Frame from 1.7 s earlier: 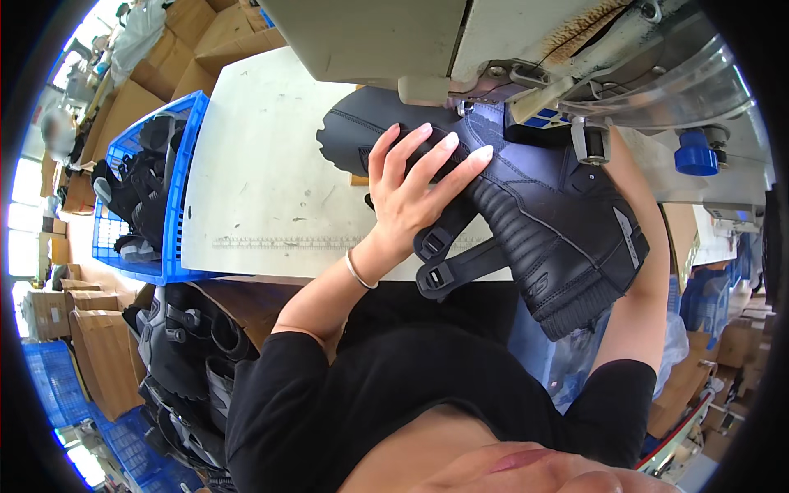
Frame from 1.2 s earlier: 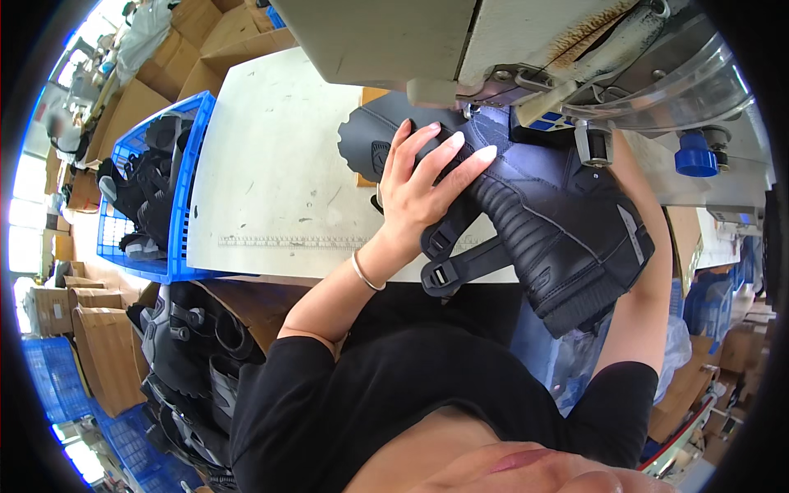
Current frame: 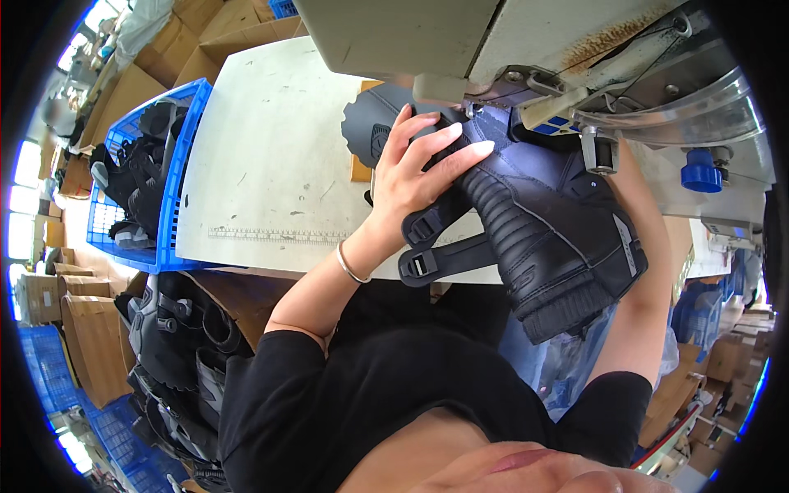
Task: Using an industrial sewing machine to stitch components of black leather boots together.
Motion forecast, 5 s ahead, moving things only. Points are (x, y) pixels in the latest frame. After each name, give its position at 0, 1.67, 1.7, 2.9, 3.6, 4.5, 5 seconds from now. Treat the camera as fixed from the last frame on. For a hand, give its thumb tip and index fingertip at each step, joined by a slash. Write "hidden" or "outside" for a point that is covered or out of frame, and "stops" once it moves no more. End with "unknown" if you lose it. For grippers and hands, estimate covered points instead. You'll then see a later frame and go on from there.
black leather boot upper: (518, 195) (513, 205) (513, 205) (501, 204) (504, 204) (505, 160) (483, 146)
left hand: (467, 180)/(488, 151) (463, 182)/(479, 143) (462, 181)/(478, 143) (438, 166)/(477, 138) (447, 171)/(473, 133) (411, 89)/(417, 80) (436, 98)/(442, 85)
right hand: (594, 144)/(590, 127) (559, 132)/(548, 126) (558, 132)/(547, 125) (531, 122)/(516, 120) (535, 124)/(517, 123) (497, 317)/(521, 241) (594, 215)/(582, 179)

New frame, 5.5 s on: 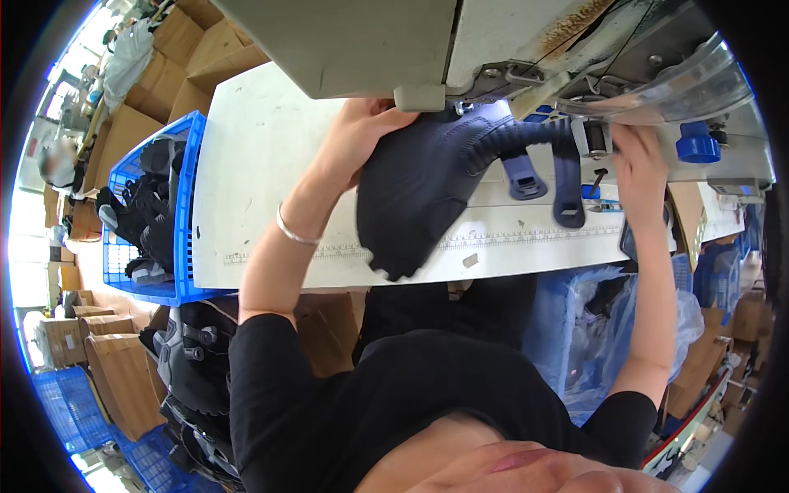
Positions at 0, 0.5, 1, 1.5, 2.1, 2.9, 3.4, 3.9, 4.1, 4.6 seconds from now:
black leather boot upper: (450, 148) (500, 144) (477, 145) (472, 146) (468, 145) (466, 137) (464, 135) (459, 132) (456, 128) (430, 126)
left hand: (416, 113)/(422, 100) (416, 146)/(437, 97) (396, 153)/(444, 115) (399, 150)/(438, 111) (404, 143)/(427, 110) (403, 148)/(434, 112) (403, 149)/(432, 113) (411, 157)/(435, 107) (417, 150)/(433, 107) (431, 177)/(403, 101)
right hand: (612, 146)/(595, 114) (565, 78)/(570, 63) (519, 177)/(492, 132) (513, 175)/(487, 134) (517, 174)/(492, 134) (536, 153)/(490, 119) (533, 150)/(500, 118) (538, 134)/(493, 117) (535, 132)/(513, 121) (533, 123)/(544, 116)

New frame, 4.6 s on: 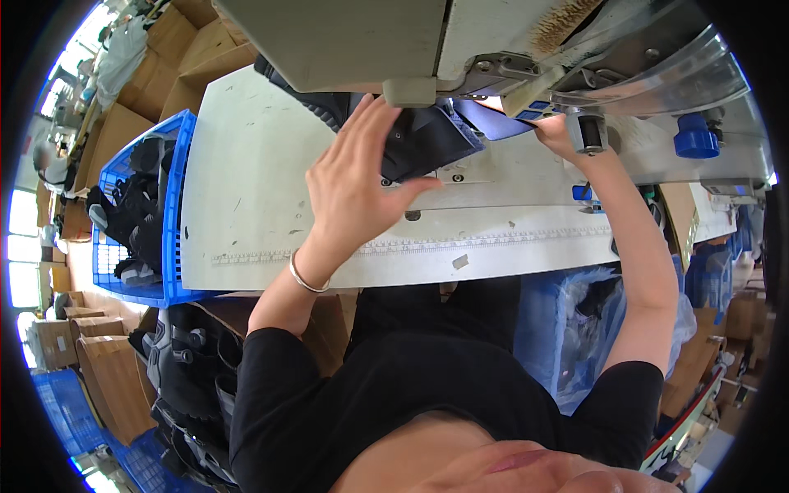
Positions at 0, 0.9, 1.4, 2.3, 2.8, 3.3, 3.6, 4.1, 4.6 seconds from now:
black leather boot upper: (419, 126) (229, 148) (217, 265) (95, 418) (146, 355) hidden hidden hidden hidden
black leather boot upper: hidden hidden hidden (152, 234) (152, 234) (162, 216) (161, 222) (72, 390) (299, 333)
left hand: (419, 176)/(392, 100) (180, 169)/(175, 159) (166, 300)/(164, 273) (72, 351)/(64, 361) (159, 386)/(145, 372) (151, 210)/(145, 221) (136, 220)/(143, 228) (103, 366)/(104, 375) (239, 473)/(227, 418)
right hand: (522, 123)/(533, 116) (485, 178)/(482, 164) (313, 213)/(300, 202) (332, 252)/(321, 247) (344, 261)/(328, 258) (352, 268)/(333, 261) (341, 267)/(327, 261) (317, 225)/(302, 192) (435, 235)/(424, 225)

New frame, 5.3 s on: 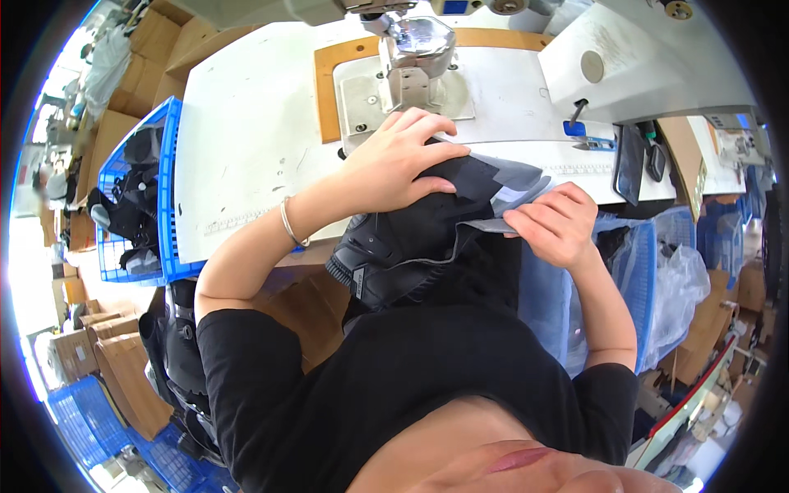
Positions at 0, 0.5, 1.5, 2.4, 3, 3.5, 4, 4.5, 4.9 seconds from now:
black leather boot upper: (419, 228) (402, 229) (412, 243) (457, 194) (392, 221) (384, 247) (381, 228) (407, 186) (407, 189)
left hand: (450, 188)/(468, 150) (446, 170)/(421, 163) (407, 216)/(377, 190) (368, 169)/(364, 173) (373, 167)/(353, 171) (382, 185)/(358, 188) (378, 176)/(379, 166) (420, 106)/(412, 100) (404, 72)/(406, 80)
right hand: (508, 228)/(514, 215) (467, 205)/(480, 202) (526, 215)/(529, 207) (347, 237)/(352, 222) (445, 202)/(460, 169) (422, 201)/(429, 185) (405, 156)/(417, 140) (430, 95)/(457, 78) (443, 45)/(451, 41)

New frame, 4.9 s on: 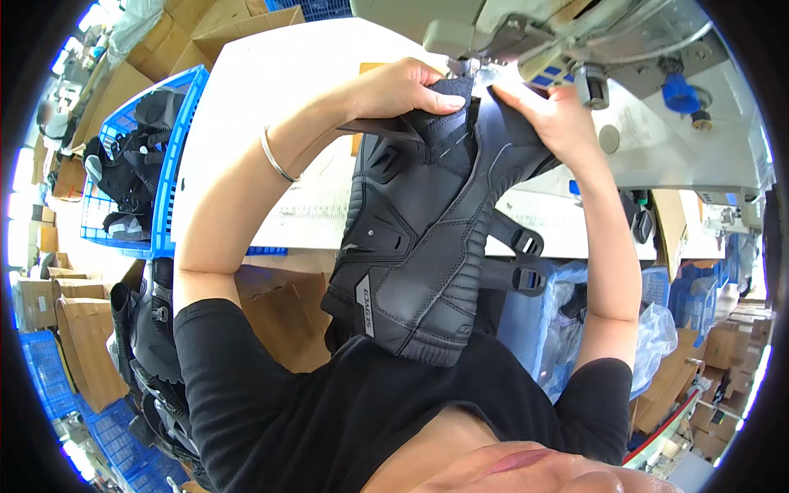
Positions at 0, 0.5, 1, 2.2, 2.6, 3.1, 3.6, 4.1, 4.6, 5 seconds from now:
black leather boot upper: (425, 216) (427, 212) (423, 207) (426, 200) (405, 189) (399, 181) (394, 162) (409, 173) (421, 172) (416, 178)
left hand: (458, 109)/(453, 116) (459, 111)/(462, 113) (457, 98)/(461, 89) (442, 94)/(449, 90) unknown
right hand: (496, 94)/(499, 91) (509, 101)/(493, 85) (492, 107)/(489, 94) (527, 101)/(517, 94) (513, 88)/(511, 78) (500, 110)/(507, 97) (493, 103)/(500, 83) (484, 153)/(459, 122) (494, 150)/(473, 120) (487, 151)/(466, 126)

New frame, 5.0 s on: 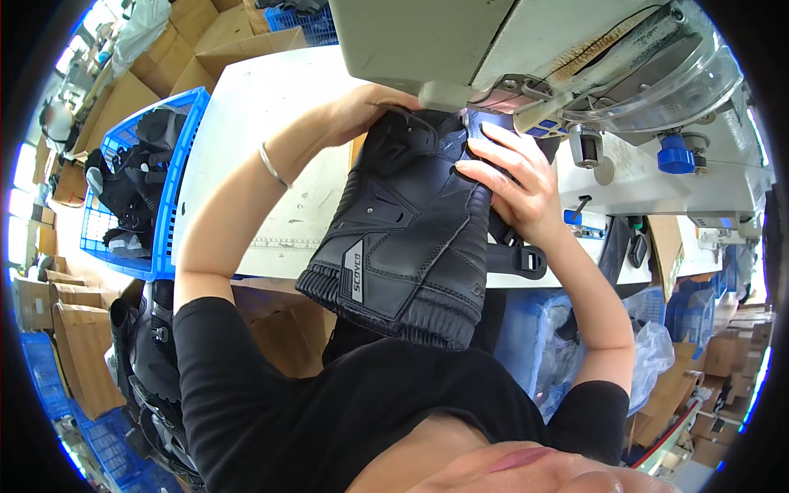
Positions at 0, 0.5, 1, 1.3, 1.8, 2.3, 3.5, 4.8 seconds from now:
black leather boot upper: (413, 216) (397, 204) (384, 198) (377, 193) (369, 189) (376, 193) (392, 204) (388, 193)
left hand: (423, 102)/(434, 99) (432, 94)/(440, 94) (429, 82)/(439, 84) (424, 76)/(435, 78) (429, 74)/(439, 75) (432, 77)/(443, 78) (441, 101)/(454, 99) (453, 82)/(458, 80)
right hand: (483, 189)/(462, 166) (474, 183)/(458, 161) (454, 200)/(441, 168) (458, 194)/(447, 159) (454, 192)/(446, 158) (458, 194)/(448, 160) (478, 194)/(454, 157) (469, 183)/(454, 151)

